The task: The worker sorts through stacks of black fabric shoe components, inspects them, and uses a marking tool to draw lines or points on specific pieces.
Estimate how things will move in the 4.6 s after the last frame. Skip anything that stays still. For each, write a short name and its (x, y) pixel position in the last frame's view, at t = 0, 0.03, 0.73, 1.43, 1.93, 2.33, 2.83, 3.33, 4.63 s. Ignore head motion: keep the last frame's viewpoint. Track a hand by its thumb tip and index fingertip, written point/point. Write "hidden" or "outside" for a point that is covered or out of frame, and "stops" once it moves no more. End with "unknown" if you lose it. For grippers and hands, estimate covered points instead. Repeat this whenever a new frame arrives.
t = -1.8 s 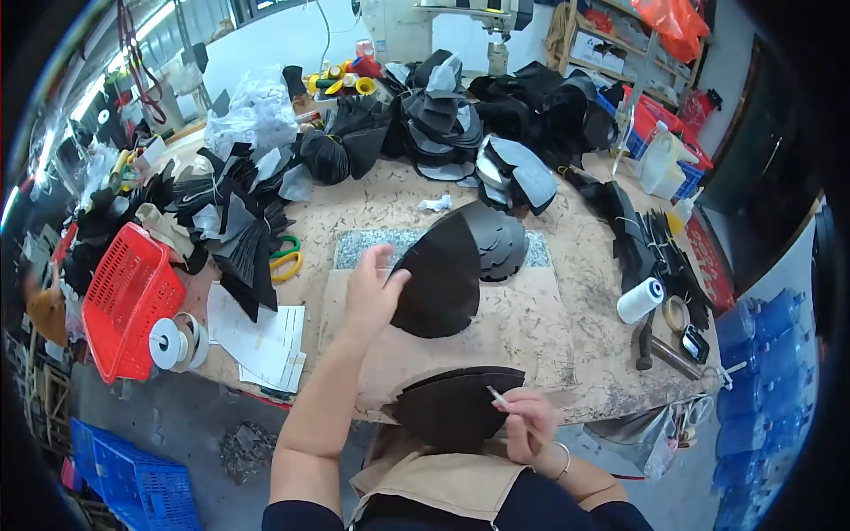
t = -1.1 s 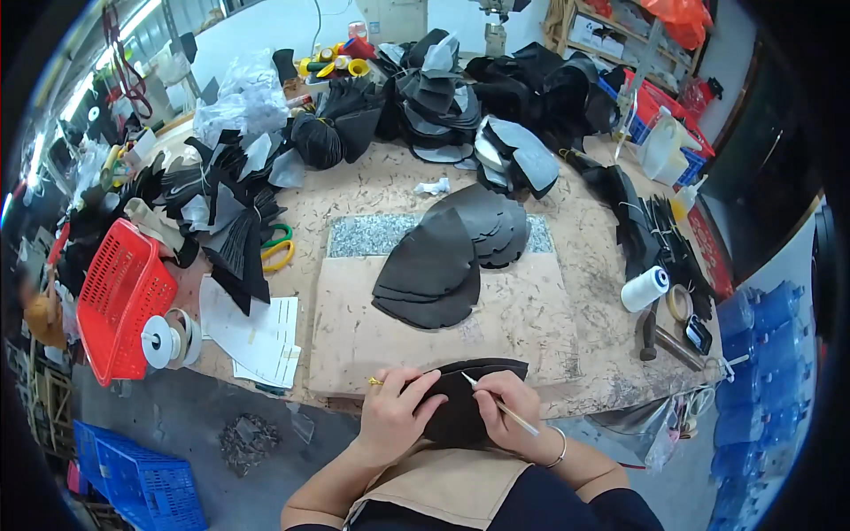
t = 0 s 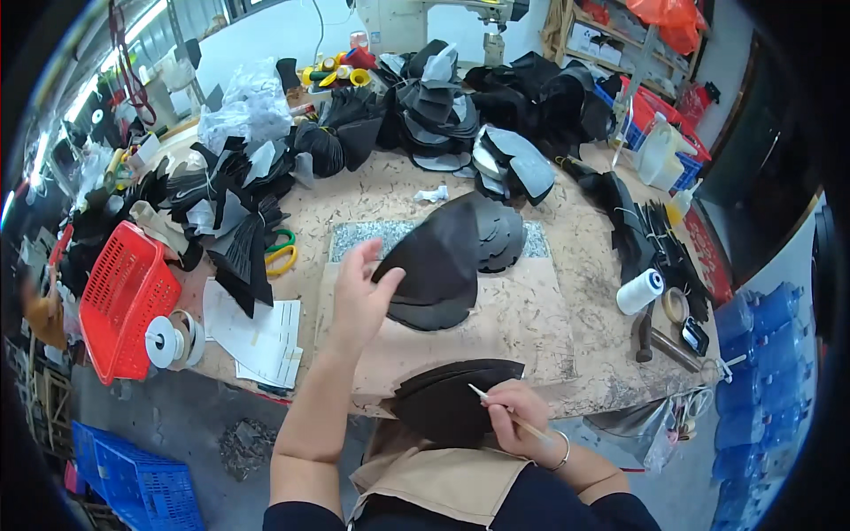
white marking pen: (510, 414) (508, 415) (489, 413) (526, 408) (496, 412) (491, 412) (495, 415) (568, 416) (492, 413)
black fabric shoe piece: (452, 409) (452, 409) (452, 409) (465, 409) (431, 240) (431, 240) (431, 240) (431, 240) hidden
black fabric shoe piece: hidden hidden hidden hidden (449, 408) (449, 408) (449, 408) (449, 326) (439, 241)
left hand: (403, 288)/(399, 278) (402, 273)/(396, 261) (437, 408)/(430, 387) (434, 404)/(431, 395) (426, 273)/(415, 250) (430, 405)/(423, 387) (431, 405)/(426, 391) (409, 329)/(396, 324) (437, 406)/(431, 392)
right hand: (494, 407)/(498, 402) (485, 406)/(489, 400) (466, 401)/(471, 395) (514, 403)/(513, 398) (476, 401)/(478, 395) (468, 401)/(472, 395) (473, 404)/(475, 400) (554, 406)/(556, 398) (470, 404)/(474, 400)

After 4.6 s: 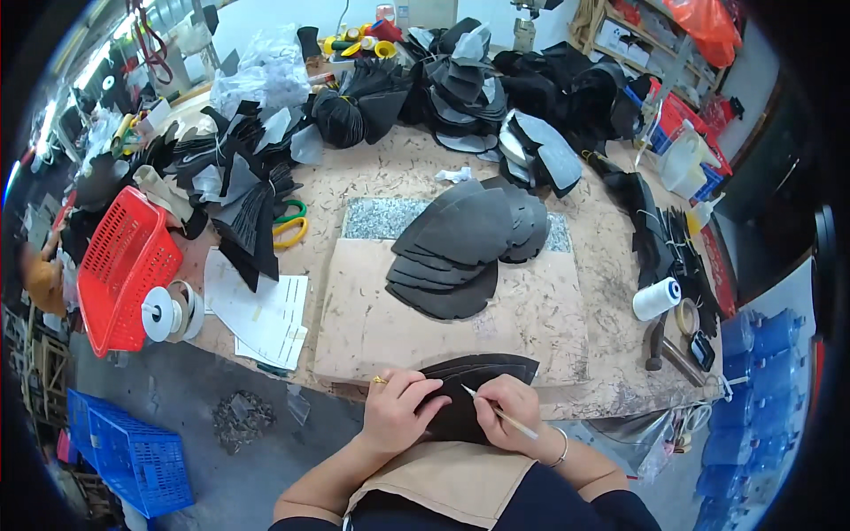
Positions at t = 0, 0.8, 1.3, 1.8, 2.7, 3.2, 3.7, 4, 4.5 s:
white marking pen: (499, 412) (528, 402) (496, 407) (502, 410) (511, 401) (507, 399) (531, 402) (589, 407) (511, 390)
black fabric shoe piece: hidden hidden hidden hidden (464, 400) (464, 400) (472, 399) (472, 243) (466, 209)
left hand: (443, 399)/(438, 385) (443, 306)/(441, 280) (436, 401)/(431, 383) (438, 400)/(432, 385) (432, 380)/(432, 366) (442, 395)/(442, 372) (442, 389)/(441, 369) (435, 243)/(430, 235) (452, 375)/(450, 355)
right hand: (478, 400)/(483, 396) (505, 393)/(508, 389) (472, 394)/(479, 391) (481, 398)/(484, 398) (487, 389)/(491, 386) (485, 386)/(492, 383) (509, 391)/(512, 389) (581, 389)/(578, 385) (490, 379)/(497, 373)

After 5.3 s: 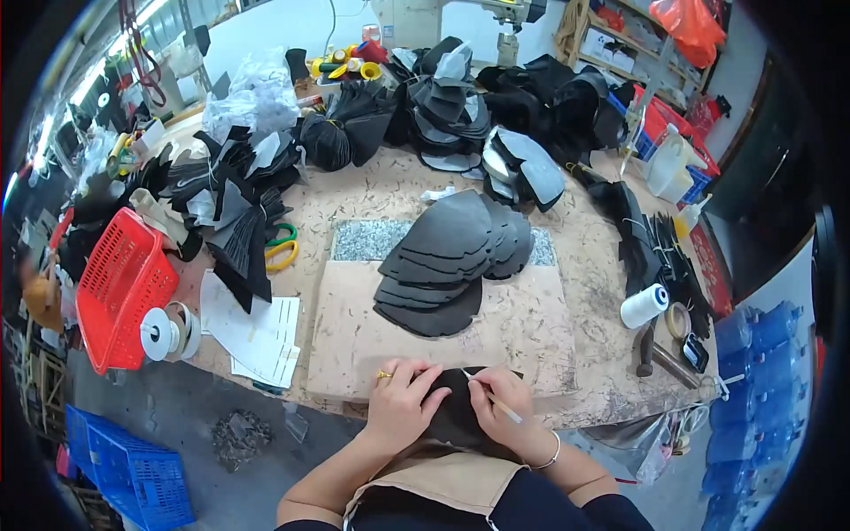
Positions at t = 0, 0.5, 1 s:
white marking pen: (494, 397) (513, 403) (524, 406)
black fabric shoe piece: (458, 406) (458, 406) (456, 230)
left hand: (442, 391)/(439, 370) (444, 392)/(440, 373) (422, 242)/(416, 230)
right hand: (473, 383)/(479, 380) (491, 390)/(494, 388) (501, 396)/(505, 393)

